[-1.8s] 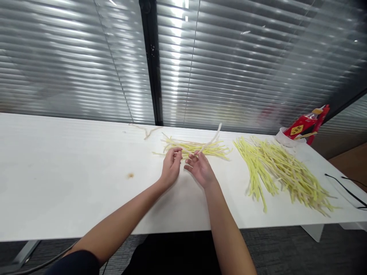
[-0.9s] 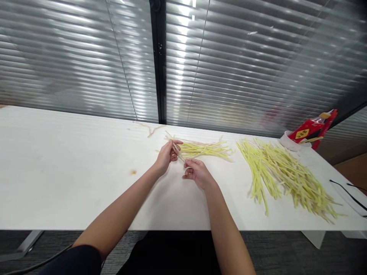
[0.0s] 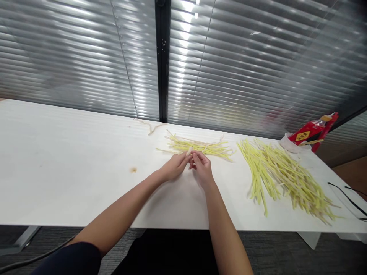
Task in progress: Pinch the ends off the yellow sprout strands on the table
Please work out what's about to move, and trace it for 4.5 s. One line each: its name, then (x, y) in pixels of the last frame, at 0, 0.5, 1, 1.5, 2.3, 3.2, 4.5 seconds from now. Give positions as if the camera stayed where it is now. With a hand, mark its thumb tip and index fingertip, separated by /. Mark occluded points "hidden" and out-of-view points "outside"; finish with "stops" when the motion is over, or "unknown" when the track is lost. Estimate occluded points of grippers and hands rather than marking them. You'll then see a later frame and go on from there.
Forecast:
pale beige sprout strand: (190, 153) (191, 157) (191, 162) (191, 160) (186, 169) (177, 160) (172, 164)
left hand: (192, 157)/(191, 164) (193, 163)/(192, 165) (194, 157)/(193, 167) (194, 157)/(194, 164) (194, 158)/(193, 164) (172, 142)/(171, 144) (170, 137)/(168, 141)
right hand: (194, 153)/(190, 153) (194, 154)/(191, 154) (195, 154)/(193, 156) (194, 153)/(193, 155) (194, 153)/(193, 154) (175, 174)/(174, 170) (175, 169)/(171, 173)

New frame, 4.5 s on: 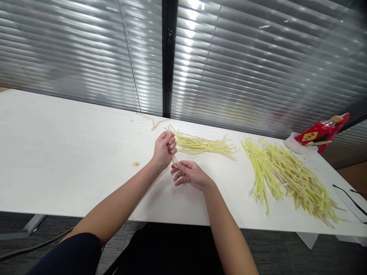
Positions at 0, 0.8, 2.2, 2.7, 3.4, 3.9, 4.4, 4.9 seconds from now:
pale beige sprout strand: (174, 160) (175, 160) (191, 151) (190, 150) (191, 151) (192, 154) (194, 155) (192, 152)
left hand: (174, 132)/(172, 136) (176, 133)/(175, 138) (193, 149)/(190, 149) (191, 149)/(190, 149) (194, 154)/(190, 151) (196, 156)/(192, 155) (196, 153)/(192, 154) (193, 149)/(183, 133)
right hand: (178, 164)/(173, 169) (176, 169)/(177, 172) (190, 154)/(192, 155) (192, 158)/(192, 153) (198, 155)/(198, 152) (199, 155)/(199, 152) (198, 154)/(197, 152) (195, 155)/(194, 155)

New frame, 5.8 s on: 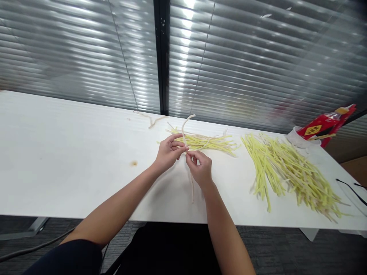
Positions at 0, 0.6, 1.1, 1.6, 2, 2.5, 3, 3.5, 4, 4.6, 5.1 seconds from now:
pale beige sprout strand: (186, 152) (186, 149) (184, 158) (180, 152) (178, 150) (191, 149) (197, 151) (198, 153) (195, 151) (181, 160) (181, 155)
left hand: (190, 148)/(184, 136) (188, 145)/(183, 139) (185, 141)/(186, 140) (179, 137)/(180, 139) (179, 137)/(177, 139) (192, 147)/(188, 154) (198, 155)/(194, 165) (199, 156)/(195, 166) (195, 151)/(198, 158) (169, 135)/(173, 137) (169, 134)/(171, 138)
right hand: (189, 156)/(185, 157) (187, 155)/(187, 148) (183, 161)/(184, 158) (181, 162)/(184, 166) (180, 161)/(186, 165) (194, 150)/(193, 146) (197, 149)/(195, 146) (200, 149)/(196, 149) (198, 149)/(197, 151) (188, 153)/(185, 149) (183, 156)/(178, 161)

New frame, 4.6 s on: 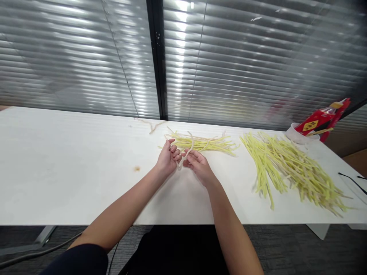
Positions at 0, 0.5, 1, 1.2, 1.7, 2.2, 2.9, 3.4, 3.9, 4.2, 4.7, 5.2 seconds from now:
pale beige sprout strand: (182, 162) (182, 158) (179, 155) (180, 157) (176, 153) (177, 155) (174, 157) (175, 156) (177, 166) (178, 164) (184, 150) (188, 149)
left hand: (169, 138)/(173, 141) (169, 137)/(172, 142) (175, 139)/(175, 141) (172, 138)/(176, 139) (171, 136)/(176, 141) (169, 134)/(173, 138) (168, 133)/(169, 138) (170, 134)/(169, 136) (186, 145)/(186, 148) (188, 147)/(187, 150) (187, 144)/(184, 146) (188, 145)/(189, 150)
right hand: (188, 155)/(185, 151) (184, 159)/(179, 164) (182, 158)/(181, 166) (186, 154)/(184, 160) (180, 162)/(179, 167) (181, 159)/(181, 158) (176, 166)/(174, 163) (175, 177)/(177, 152) (179, 169)/(175, 164) (179, 170)/(175, 167) (184, 157)/(184, 160) (188, 154)/(187, 160)

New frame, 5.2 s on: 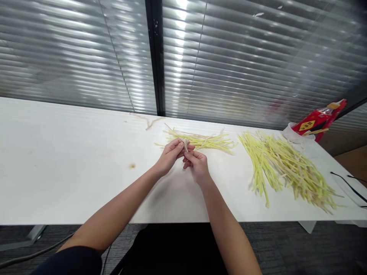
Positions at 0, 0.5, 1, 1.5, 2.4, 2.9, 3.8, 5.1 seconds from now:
pale beige sprout strand: (186, 147) (186, 149) (183, 150) (185, 151) (179, 151) (181, 160) (183, 177) (183, 177)
pale cream sprout strand: hidden hidden hidden hidden hidden hidden (192, 141) (181, 149)
left hand: (186, 143)/(186, 148) (188, 146)/(189, 149) (184, 143)/(181, 145) (186, 146)/(184, 145) (180, 143)/(176, 147) (181, 141)/(179, 144) (181, 144)/(180, 137) (175, 138)/(175, 132)
right hand: (185, 152)/(184, 158) (184, 153)/(186, 160) (183, 153)/(183, 151) (184, 153)/(186, 151) (182, 157)/(177, 154) (199, 149)/(195, 144) (209, 146)/(207, 142) (190, 152)/(183, 148)

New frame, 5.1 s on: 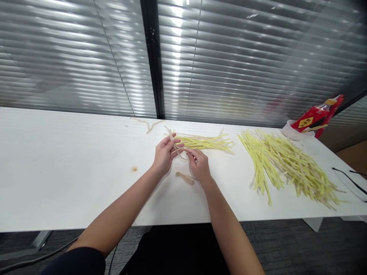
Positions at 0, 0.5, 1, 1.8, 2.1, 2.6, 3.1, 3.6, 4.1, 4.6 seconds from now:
pale cream sprout strand: (181, 150) (177, 152) (176, 151) (189, 154) (189, 154) (193, 152) (193, 155) (186, 157) (187, 166) (187, 170)
left hand: (175, 140)/(175, 135) (171, 140)/(170, 139) (171, 140)/(170, 137) (191, 153)/(193, 153) (192, 155)/(194, 157) (192, 151)/(194, 159) (193, 158)/(192, 165) (181, 156)/(183, 161) (178, 164)/(181, 169) (180, 168)/(186, 169)
right hand: (190, 153)/(183, 149) (179, 161)/(182, 151) (182, 158)/(180, 157) (191, 150)/(190, 150) (189, 152)/(191, 150) (195, 149)/(196, 149) (195, 149)/(196, 156) (191, 158)/(191, 157) (191, 173)/(192, 165) (189, 178)/(189, 179)

